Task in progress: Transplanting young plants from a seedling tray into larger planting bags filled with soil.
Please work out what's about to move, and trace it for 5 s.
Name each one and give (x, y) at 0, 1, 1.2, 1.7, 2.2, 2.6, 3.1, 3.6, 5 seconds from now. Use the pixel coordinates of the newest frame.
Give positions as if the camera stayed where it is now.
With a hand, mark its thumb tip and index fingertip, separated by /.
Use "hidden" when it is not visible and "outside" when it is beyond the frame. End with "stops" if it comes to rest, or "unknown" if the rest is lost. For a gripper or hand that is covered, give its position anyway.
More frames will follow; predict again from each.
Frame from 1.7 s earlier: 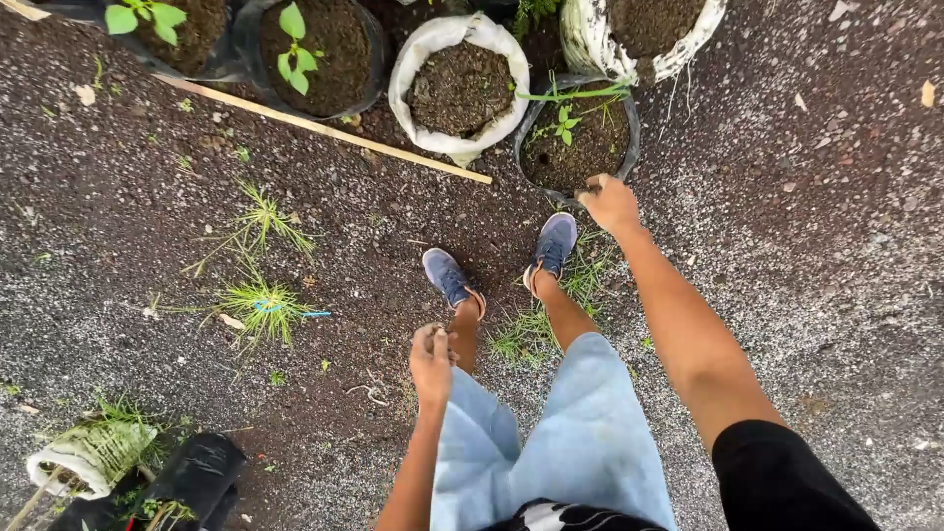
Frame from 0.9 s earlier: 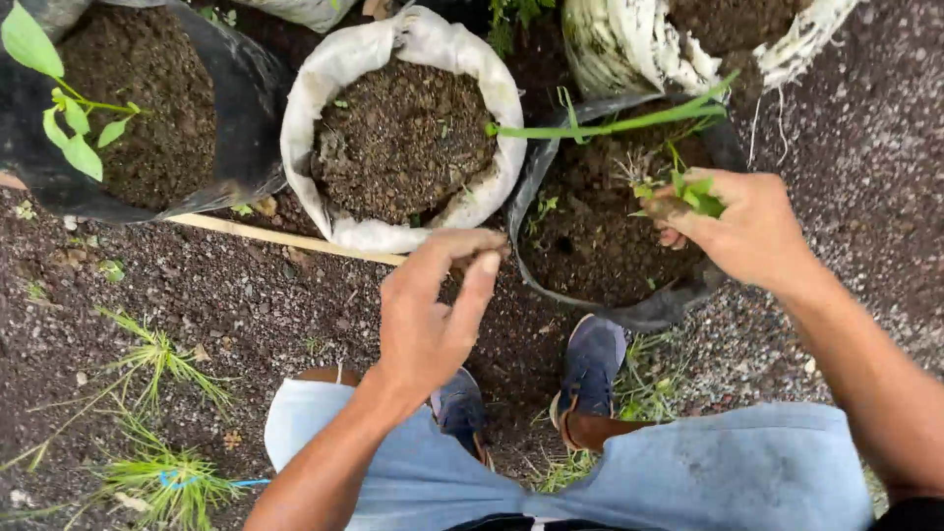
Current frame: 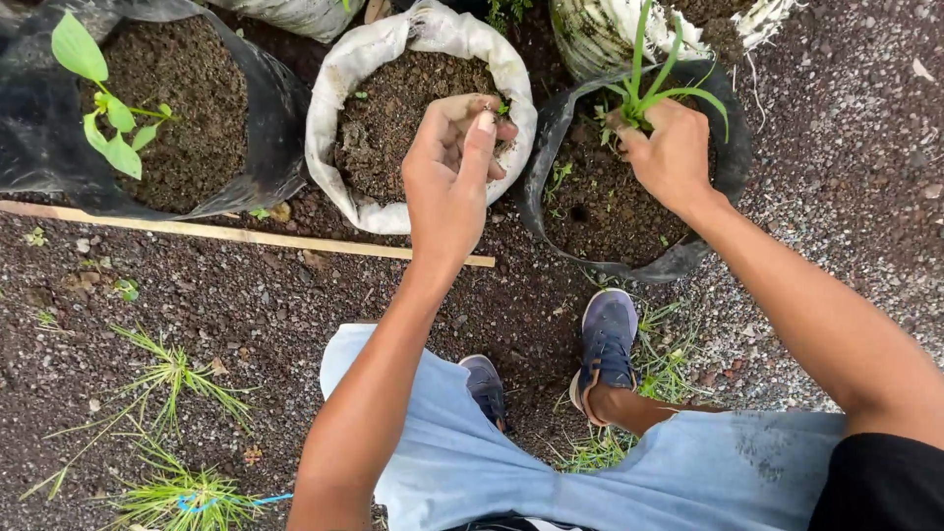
bunch of green weeds: (637, 103) (680, 136) (666, 129) (575, 164) (591, 177) (669, 86) (690, 89) (388, 101) (337, 4)
left hand: (486, 122)/(495, 109) (513, 105)/(522, 95) (465, 90)/(479, 81) (462, 93)/(474, 81) (475, 104)/(485, 95) (446, 93)/(459, 86) (250, 124)/(259, 100) (177, 173)/(167, 140) (187, 370)/(194, 343)
right hand: (616, 126)/(621, 123) (665, 149)/(665, 136) (651, 156)/(658, 140) (565, 169)/(566, 169) (562, 195)/(561, 190) (646, 116)/(673, 115) (659, 92)/(660, 76) (411, 139)/(403, 125) outside

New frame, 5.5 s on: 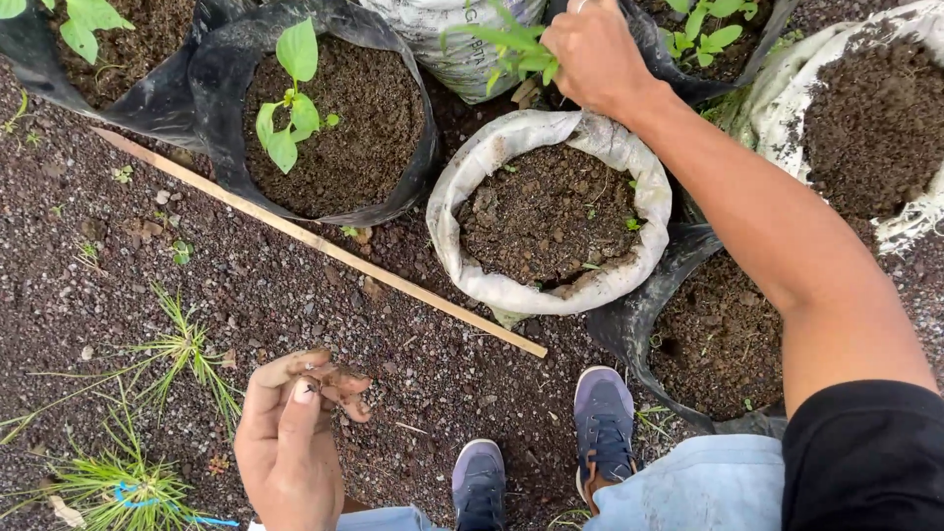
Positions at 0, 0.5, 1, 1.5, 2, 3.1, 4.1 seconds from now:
bunch of green weeds: (519, 47) (794, 79) (635, 118) (642, 120) (638, 124) (635, 131) hidden
left hand: (306, 382)/(323, 356) (330, 353)/(346, 332) (363, 333)/(379, 316) (377, 322)/(390, 310) (387, 320)/(397, 307) (404, 329)/(414, 314) (392, 385)/(400, 364)
right hand: (571, 50)/(562, 56) (773, 98)/(741, 91) (627, 130)/(660, 148) (639, 130)/(652, 138) (625, 137)/(645, 148) (658, 148)/(651, 154) (709, 110)/(727, 137)

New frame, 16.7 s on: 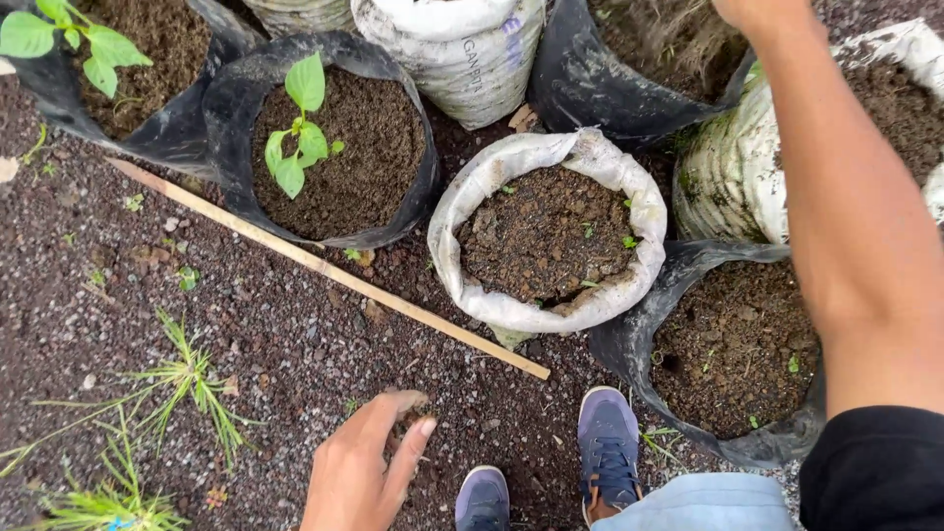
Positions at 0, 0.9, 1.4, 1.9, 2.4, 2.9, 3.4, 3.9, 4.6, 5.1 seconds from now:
bunch of green weeds: hidden hidden hidden (426, 222) (285, 402) (318, 369) stops
left hand: (425, 420)/(421, 397) (419, 442)/(416, 413) (405, 455)/(399, 425) (470, 515)/(456, 488) outside (485, 527)/(466, 510) (510, 452)/(497, 427) (476, 369)/(462, 343) (461, 211)/(443, 214) (438, 190)/(429, 209)

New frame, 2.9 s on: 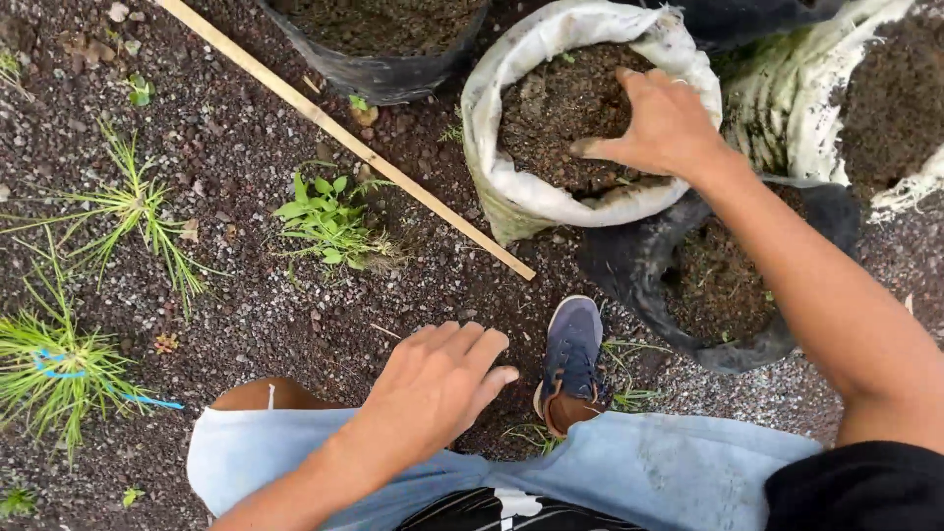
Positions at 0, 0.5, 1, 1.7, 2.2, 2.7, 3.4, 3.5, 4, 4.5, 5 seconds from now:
left hand: (515, 373)/(495, 357) (559, 306)/(545, 284) (530, 225)/(515, 198) (517, 61)/(493, 62) (507, 23)/(487, 47) (511, 27)/(490, 38) (512, 11)/(497, 33) (511, 11)/(495, 35) (511, 24)/(487, 51) (491, 27)/(474, 42) (487, 130)/(469, 132)
right hand: (567, 150)/(618, 70) (543, 167)/(586, 91) (604, 161)/(606, 94) (580, 172)/(594, 97) (510, 153)/(527, 94) (502, 130)/(515, 71) (563, 65)/(567, 47) (576, 55)/(573, 59) (551, 159)/(542, 149) (653, 18)/(659, 3) (596, 229)/(603, 195)

